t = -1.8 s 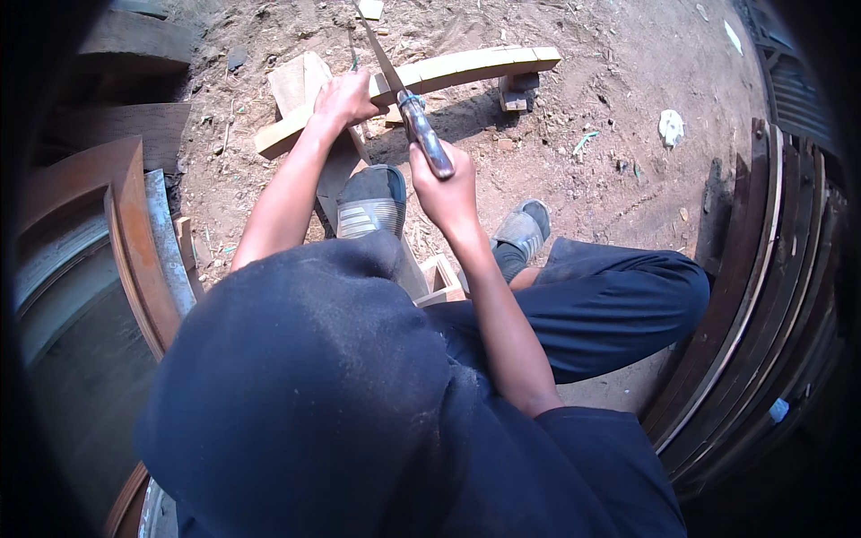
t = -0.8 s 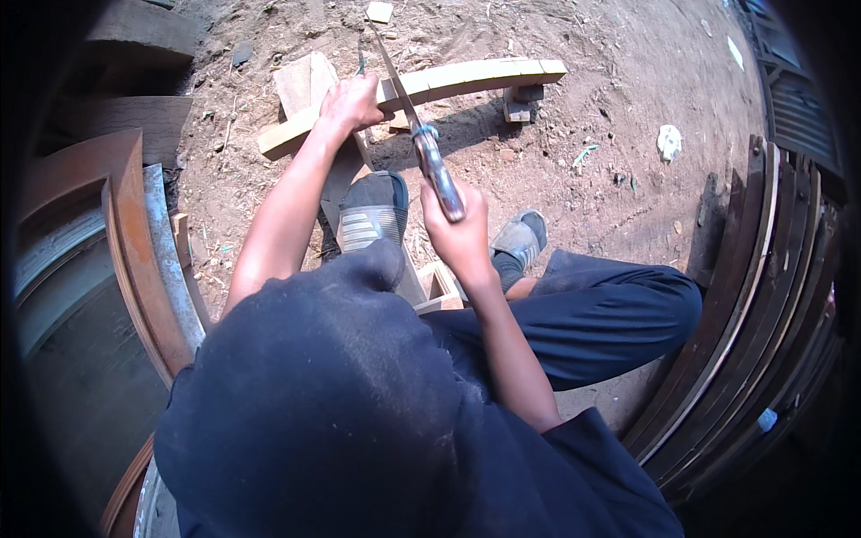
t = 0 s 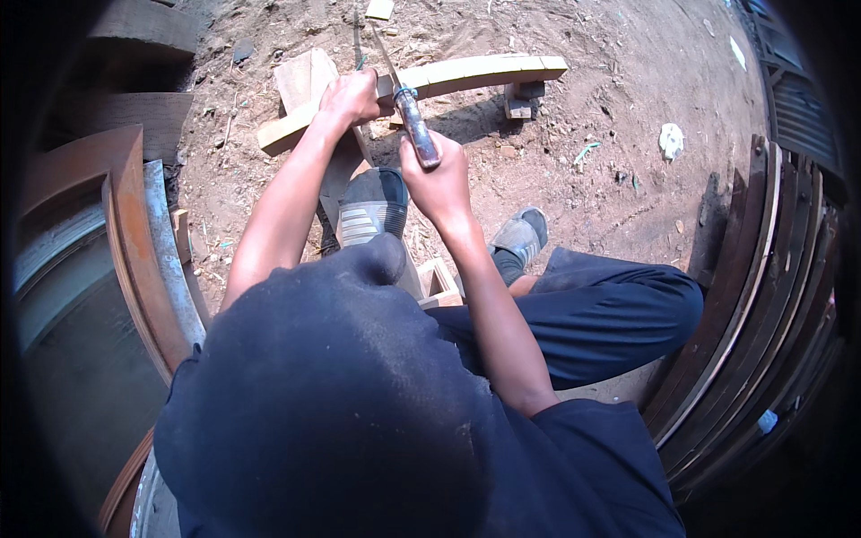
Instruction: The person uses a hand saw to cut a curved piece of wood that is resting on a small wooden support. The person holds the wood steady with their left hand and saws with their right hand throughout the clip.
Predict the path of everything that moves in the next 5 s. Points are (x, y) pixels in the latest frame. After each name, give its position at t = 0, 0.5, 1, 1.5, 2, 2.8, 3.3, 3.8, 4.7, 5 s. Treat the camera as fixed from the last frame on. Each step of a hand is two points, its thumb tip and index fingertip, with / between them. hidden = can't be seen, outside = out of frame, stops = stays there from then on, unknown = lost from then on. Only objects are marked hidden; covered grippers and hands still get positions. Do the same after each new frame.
hand saw: (400, 86) (404, 100) (413, 126) (428, 155) (438, 189) (415, 138) (437, 169) (435, 166) (431, 165) (424, 155)
right hand: (409, 148)/(413, 166) (417, 162)/(424, 182) (427, 203)/(429, 214) (443, 231)/(444, 242) (450, 254)/(452, 265) (432, 213)/(439, 229) (459, 248)/(462, 260) (452, 243)/(454, 256) (447, 241)/(450, 249) (439, 232)/(443, 240)

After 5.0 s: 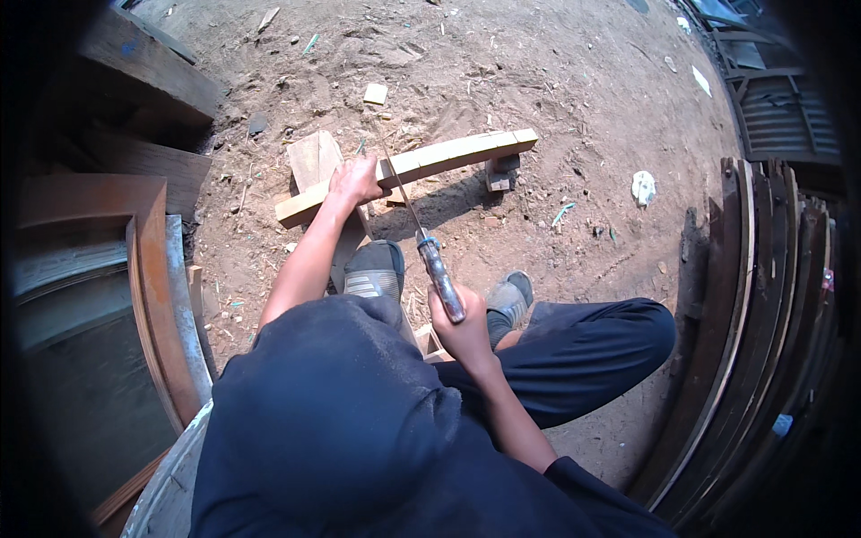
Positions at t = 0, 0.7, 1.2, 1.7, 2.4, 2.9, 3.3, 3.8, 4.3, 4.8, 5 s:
hand saw: (418, 227) (477, 243) (523, 181) (487, 167) (432, 197) (428, 201) (438, 197) (433, 193) (421, 193) stops
curved piece of wood: (406, 165) (406, 162) (397, 153) (397, 157) (399, 163) (400, 160) (402, 159) (398, 142) (395, 150) stops
left hand: (375, 188)/(366, 169) (387, 190)/(370, 164) (369, 184)/(357, 152) (368, 185)/(358, 157) (366, 183)/(363, 158) (361, 178)/(362, 156) (364, 182)/(359, 156) (370, 166)/(362, 139) (377, 170)/(360, 149) stops
right hand: (433, 293)/(437, 300) (503, 314)/(501, 331) (539, 250)/(538, 273) (502, 236)/(503, 256) (453, 261)/(455, 278) (445, 263)/(448, 278) (452, 262)/(454, 279) (448, 260)/(450, 276) (438, 258)/(441, 271) (437, 265)/(442, 282) (438, 264)/(443, 282)

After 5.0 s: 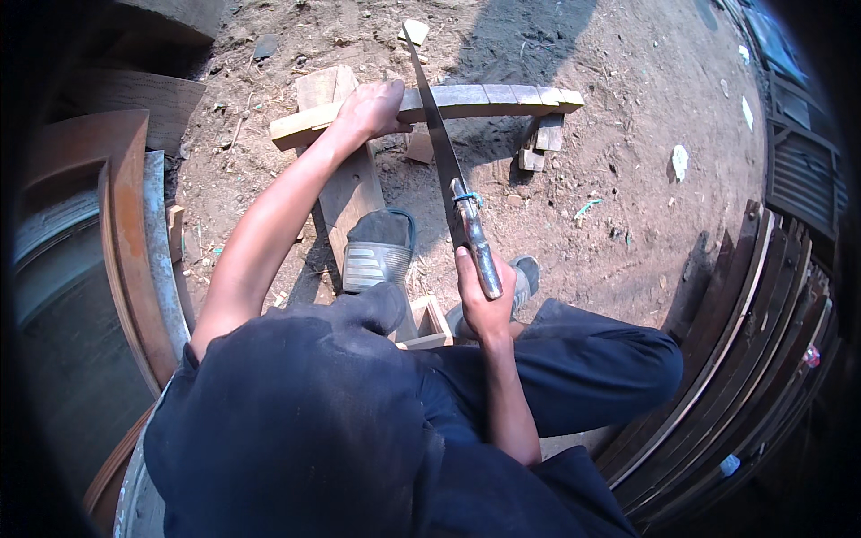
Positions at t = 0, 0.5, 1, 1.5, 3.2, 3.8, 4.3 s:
hand saw: (451, 175) (454, 192) (451, 182) (446, 199) (441, 163) (438, 158) (441, 181)
left hand: (405, 127)/(390, 97) (396, 126)/(392, 95) (404, 122)/(391, 95) (407, 103)/(390, 101) stops
right hand: (459, 256)/(461, 275) (462, 269)/(462, 284) (461, 259)/(460, 275) (450, 275)/(451, 289) (440, 236)/(439, 253) (441, 235)/(441, 251) (443, 244)/(443, 258)

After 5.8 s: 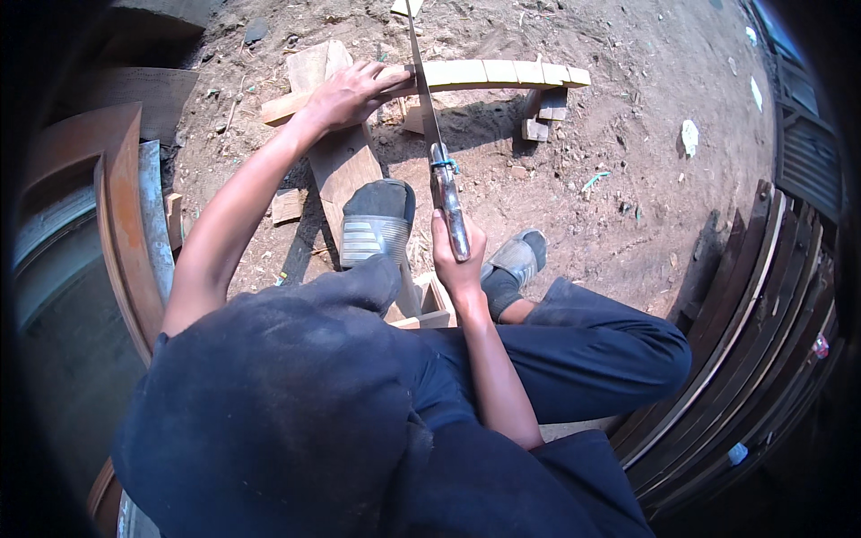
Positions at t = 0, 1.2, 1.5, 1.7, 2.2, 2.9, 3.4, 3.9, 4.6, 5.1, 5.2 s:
hand saw: (435, 141) (437, 124) (436, 115) (435, 144) (434, 115) (433, 118) (437, 118) (436, 135) (428, 88) (429, 84) (435, 111)
left hand: (383, 95)/(403, 74) (386, 94)/(403, 72) (388, 94)/(405, 71) (384, 96)/(403, 72) (387, 94)/(404, 72) (388, 94)/(404, 69) (372, 93)/(375, 70) (368, 93)/(374, 70) (382, 102)/(376, 78) (369, 108)/(374, 80) (369, 109)/(374, 80)
right hand: (436, 214)/(436, 226) (440, 202)/(439, 213) (439, 189)/(439, 203) (438, 209)/(437, 223) (433, 192)/(432, 201) (434, 195)/(433, 206) (437, 189)/(436, 203) (439, 199)/(438, 212) (433, 157)/(431, 165) (435, 161)/(433, 169) (437, 184)/(435, 190)

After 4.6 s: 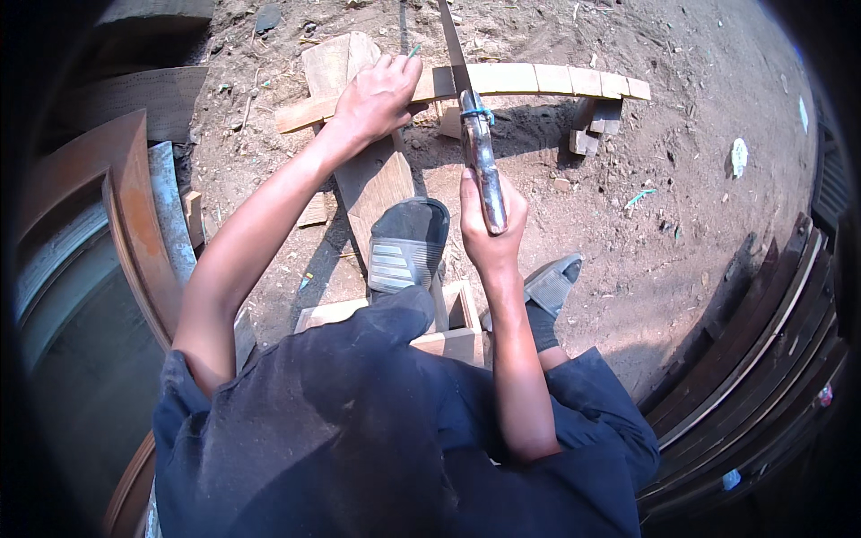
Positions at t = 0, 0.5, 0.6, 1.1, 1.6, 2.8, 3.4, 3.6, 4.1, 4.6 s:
hand saw: (468, 97) (470, 91) (475, 123) (478, 121) (477, 168) (479, 109) (476, 142) (480, 201) (481, 200) (480, 190)
right hand: (471, 181)/(468, 190) (473, 187)/(470, 196) (473, 212)/(471, 219) (472, 207)/(472, 217) (474, 244)/(473, 250) (481, 203)/(480, 215) (473, 229)/(472, 240) (477, 276)/(477, 282) (475, 272)/(475, 274) (476, 268)/(476, 273)

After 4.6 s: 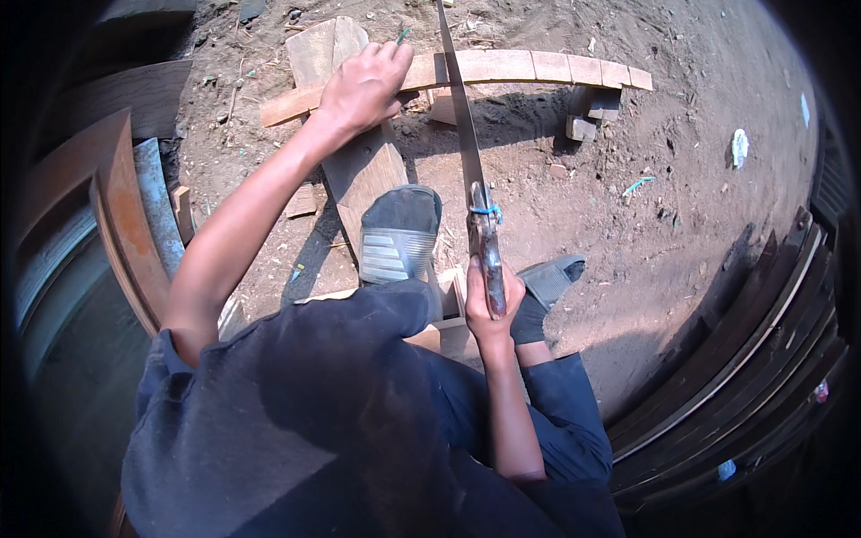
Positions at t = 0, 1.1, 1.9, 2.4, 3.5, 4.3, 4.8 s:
hand saw: (475, 179) (469, 109) (471, 198) (474, 184) (472, 185) (478, 233) (473, 226)
curved piece of wood: (456, 67) (462, 70) (458, 71) (461, 71) (461, 85) (459, 88) (456, 75)
right hand: (471, 260)/(471, 264) (467, 212)/(467, 221) (466, 273)/(465, 273) (470, 265)/(468, 271) (464, 263)/(461, 268) (470, 307)/(468, 307) (469, 295)/(468, 298)

